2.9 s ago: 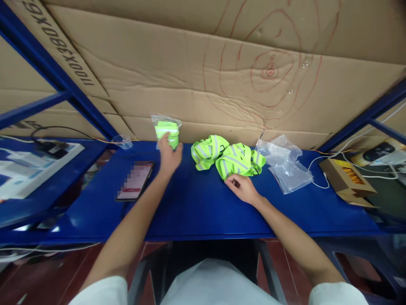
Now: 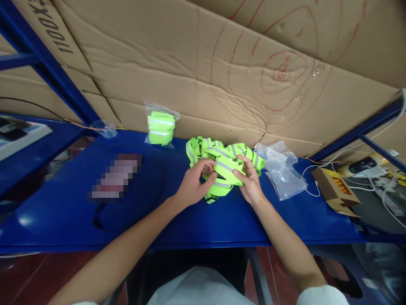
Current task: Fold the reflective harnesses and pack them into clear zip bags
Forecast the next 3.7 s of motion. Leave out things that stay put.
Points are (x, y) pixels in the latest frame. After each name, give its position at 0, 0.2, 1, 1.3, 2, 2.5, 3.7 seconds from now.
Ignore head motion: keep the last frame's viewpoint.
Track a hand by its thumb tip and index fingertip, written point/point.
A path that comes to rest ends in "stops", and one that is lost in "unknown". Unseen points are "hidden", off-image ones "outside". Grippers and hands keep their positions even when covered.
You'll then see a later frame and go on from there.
neon reflective harness with black buckle: (221, 175) (221, 176) (219, 187) (225, 186) (212, 187) (218, 187) (222, 190)
left hand: (215, 174)/(211, 163) (224, 183)/(215, 164) (225, 176)/(224, 168) (220, 196)/(225, 172) (218, 172)/(215, 165) (210, 162)/(214, 162) (218, 179)/(218, 172)

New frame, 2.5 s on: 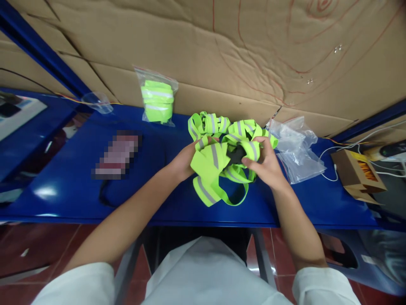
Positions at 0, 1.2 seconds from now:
left hand: (213, 142)/(218, 142) (222, 161)/(223, 153)
right hand: (240, 160)/(251, 145) (229, 164)/(244, 142)

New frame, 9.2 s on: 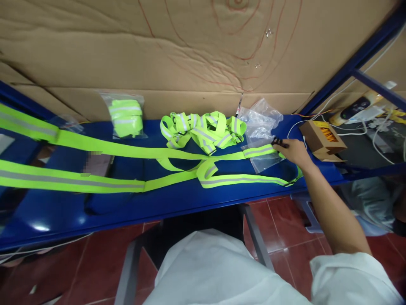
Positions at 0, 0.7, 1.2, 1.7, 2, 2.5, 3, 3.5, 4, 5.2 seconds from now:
neon reflective harness with black buckle: (190, 165) (199, 164) (211, 163) (206, 158) (206, 159) (197, 132) (193, 128) (197, 135) (196, 136) (202, 134)

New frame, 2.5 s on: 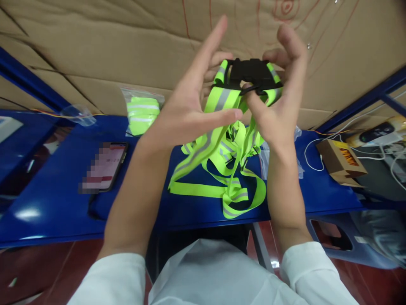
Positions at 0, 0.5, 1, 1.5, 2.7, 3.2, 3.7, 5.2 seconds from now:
neon reflective harness with black buckle: (228, 144) (223, 139) (227, 147) (224, 148) (229, 145) (222, 152) (237, 137) (246, 121)
left hand: (236, 107)/(225, 21) (218, 67)/(227, 64) (231, 76)/(238, 93) (238, 92)/(233, 101) (245, 136)/(247, 119) (242, 142)/(243, 127) (248, 149)/(251, 140) (249, 128)/(256, 133)
right hand: (252, 95)/(276, 19) (243, 90)/(235, 68) (245, 85)/(235, 91) (245, 82)/(227, 89) (252, 78)/(244, 92) (224, 126)/(219, 101) (255, 86)/(250, 111) (265, 84)/(263, 90)

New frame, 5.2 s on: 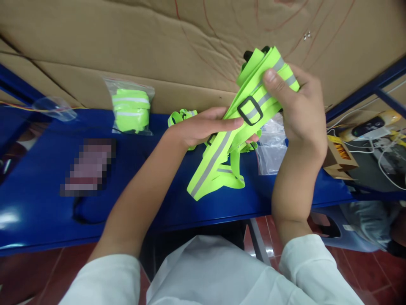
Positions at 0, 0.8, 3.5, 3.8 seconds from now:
neon reflective harness with black buckle: (244, 114) (226, 123) (276, 91) (280, 87)
left hand: (248, 122)/(255, 128) (246, 125)/(239, 130) (232, 88)/(229, 75) (227, 86)/(229, 75)
right hand: (267, 73)/(263, 80) (248, 80)/(232, 91) (324, 46)/(299, 42) (333, 45)/(300, 38)

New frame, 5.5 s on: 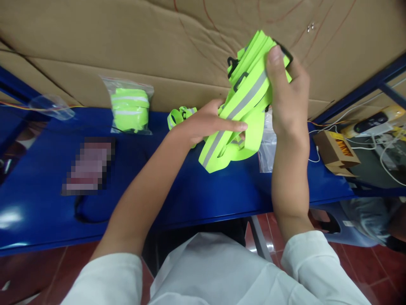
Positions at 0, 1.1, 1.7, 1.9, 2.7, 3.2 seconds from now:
neon reflective harness with black buckle: (246, 97) (234, 108) (249, 95) (252, 92) (232, 101) (234, 97)
left hand: (248, 129)/(244, 115) (255, 129)/(247, 110) (257, 136)/(256, 122) (255, 143)/(255, 124) (241, 140)/(243, 117) (234, 131)/(232, 115)

